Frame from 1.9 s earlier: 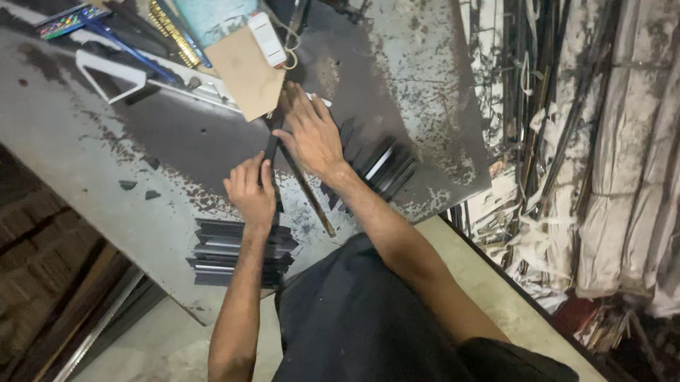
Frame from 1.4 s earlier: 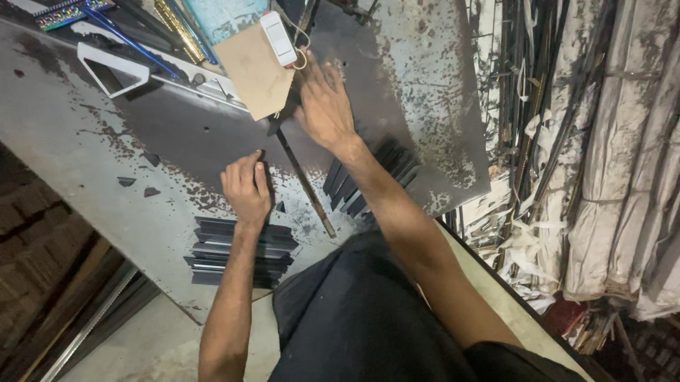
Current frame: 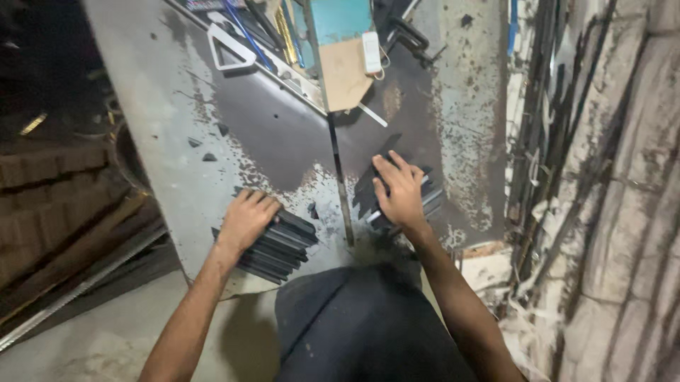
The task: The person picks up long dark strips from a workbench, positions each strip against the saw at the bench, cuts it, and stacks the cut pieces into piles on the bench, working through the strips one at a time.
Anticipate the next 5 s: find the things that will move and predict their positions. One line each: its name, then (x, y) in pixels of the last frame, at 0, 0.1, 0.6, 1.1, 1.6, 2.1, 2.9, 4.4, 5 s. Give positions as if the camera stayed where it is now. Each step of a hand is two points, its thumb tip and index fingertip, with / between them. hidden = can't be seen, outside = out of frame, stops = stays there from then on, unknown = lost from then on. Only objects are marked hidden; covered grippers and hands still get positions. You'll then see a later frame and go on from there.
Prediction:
black moulding strip: (278, 213) (282, 207) (330, 163) (325, 150) (356, 120) (354, 122) (350, 113) hidden hidden
left hand: (277, 217)/(277, 205) (283, 209)/(282, 200) (323, 183)/(314, 171) (320, 172)/(308, 160) (288, 150)/(283, 140) (281, 130)/(270, 123) (259, 127)/(254, 122) (330, 193)/(345, 191) (317, 247)/(337, 206)
right hand: (376, 182)/(376, 159) (365, 194)/(367, 170) (346, 145)/(354, 133) (336, 140)/(354, 111) (358, 123)/(366, 100) (358, 116)/(366, 86) (359, 136)/(360, 120) (432, 227)/(440, 201) (368, 250)/(336, 233)

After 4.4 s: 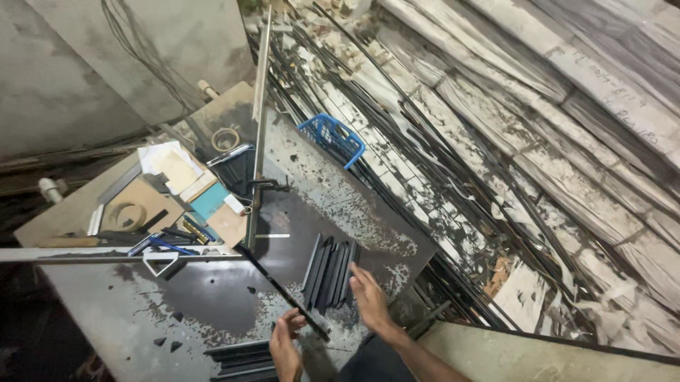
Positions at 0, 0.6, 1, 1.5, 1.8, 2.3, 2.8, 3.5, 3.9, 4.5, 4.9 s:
small black triangular offcut: (252, 290) (252, 290) (252, 290) (252, 290) (252, 290) (252, 290) (252, 290) (252, 290) (245, 301) (271, 328) hidden
left hand: (278, 314)/(295, 307) (248, 342)/(258, 308) (336, 310)/(334, 304) (351, 315)/(349, 310) (340, 329)/(340, 322) (287, 365)/(287, 358) (210, 322)/(206, 321) outside (257, 310)/(253, 296) (286, 337)/(277, 320) (285, 328)/(282, 316)
right hand: (350, 279)/(351, 260) (305, 325)/(292, 339) (376, 258)/(379, 284) unknown

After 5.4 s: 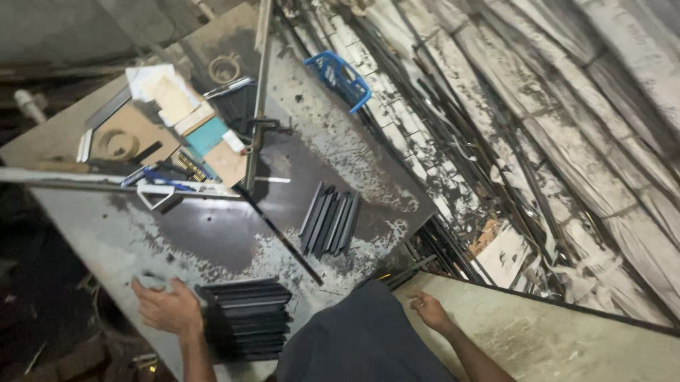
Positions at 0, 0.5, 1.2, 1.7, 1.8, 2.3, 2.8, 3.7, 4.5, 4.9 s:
black moulding strip: (240, 284) (243, 286) (266, 224) (256, 217) (253, 218) (261, 199) (262, 201) (324, 247) hidden hidden
black moulding strip: hidden hidden hidden hidden hidden hidden hidden (291, 332) (301, 254) (294, 224)
left hand: (189, 273)/(164, 268) (231, 292)/(230, 281) (261, 247)/(258, 243) (259, 248)/(255, 245) (254, 247)/(250, 242) (230, 245)/(225, 238) (221, 239)/(216, 232) (289, 331)/(280, 324) (295, 273)/(289, 268) (280, 267)/(273, 260)
right hand: (406, 298)/(402, 291) (418, 285)/(412, 282) (280, 207)/(276, 204) (259, 214)/(262, 188) (257, 216)/(260, 186) (272, 205)/(267, 178) (269, 201)/(262, 174) (331, 266)/(324, 249) (300, 236)/(298, 215) (296, 226)/(293, 197)

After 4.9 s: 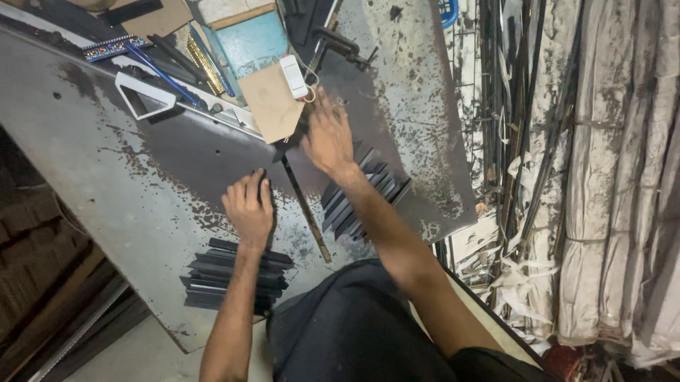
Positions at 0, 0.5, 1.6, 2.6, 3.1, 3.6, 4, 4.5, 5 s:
black moulding strip: (296, 129) (297, 126) (334, 165) (334, 165) (334, 165) hidden hidden hidden hidden
black moulding strip: hidden hidden (246, 254) (249, 242) (251, 239) (298, 194) (284, 168) (277, 156) (295, 127)
left hand: (265, 182)/(260, 170) (214, 163)/(207, 154) (261, 192)/(257, 180) (253, 249)/(257, 227) (251, 234)/(261, 212) (285, 216)/(280, 200) (281, 191)/(267, 185) (275, 179)/(264, 169) (252, 183)/(235, 171)
right hand: (301, 137)/(309, 98) (301, 128)/(306, 81) (351, 199)/(350, 191) (349, 203)/(345, 194) (337, 214)/(333, 204) (315, 177)/(313, 174) (292, 145)/(302, 125) (292, 142)/(296, 108) (298, 140)/(300, 97)

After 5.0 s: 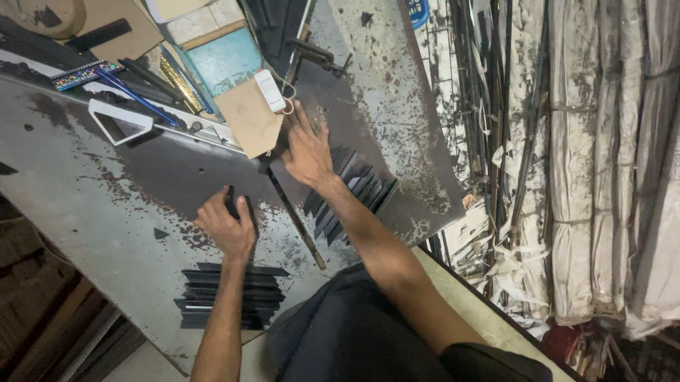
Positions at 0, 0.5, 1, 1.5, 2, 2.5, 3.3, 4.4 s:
black moulding strip: (280, 140) (281, 141) (263, 97) (315, 168) hidden hidden hidden hidden
black moulding strip: hidden hidden hidden hidden (275, 224) (273, 173) (283, 145) (326, 206)
left hand: (242, 198)/(225, 188) (237, 201)/(221, 194) (214, 163)/(200, 157) (228, 226)/(227, 211) (258, 242)/(253, 227) (265, 203)/(259, 196) (219, 192)/(207, 183) (271, 305)/(257, 288)
right hand: (285, 152)/(283, 110) (288, 149)/(287, 115) (272, 123)/(274, 85) (309, 177)/(314, 144) (300, 225)/(294, 207) (275, 159)/(280, 135) (287, 152)/(291, 121) (331, 218)/(329, 196)

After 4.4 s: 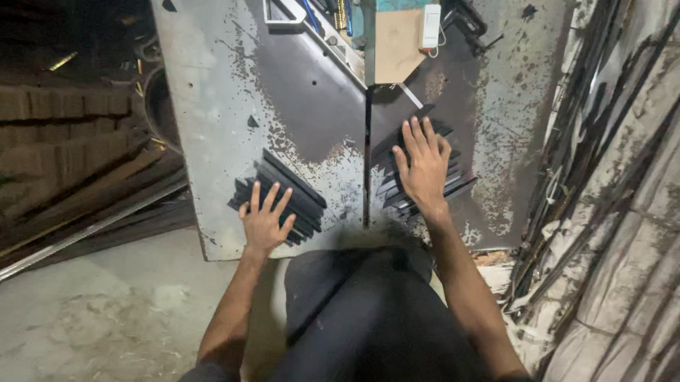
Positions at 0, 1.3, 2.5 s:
black moulding strip: (294, 177) (367, 116) (384, 98)
left hand: (293, 213)/(289, 189) (355, 139)/(354, 126) (323, 98)/(314, 83)
right hand: (397, 148)/(407, 124) (389, 101)/(401, 82) (392, 94)/(404, 66)

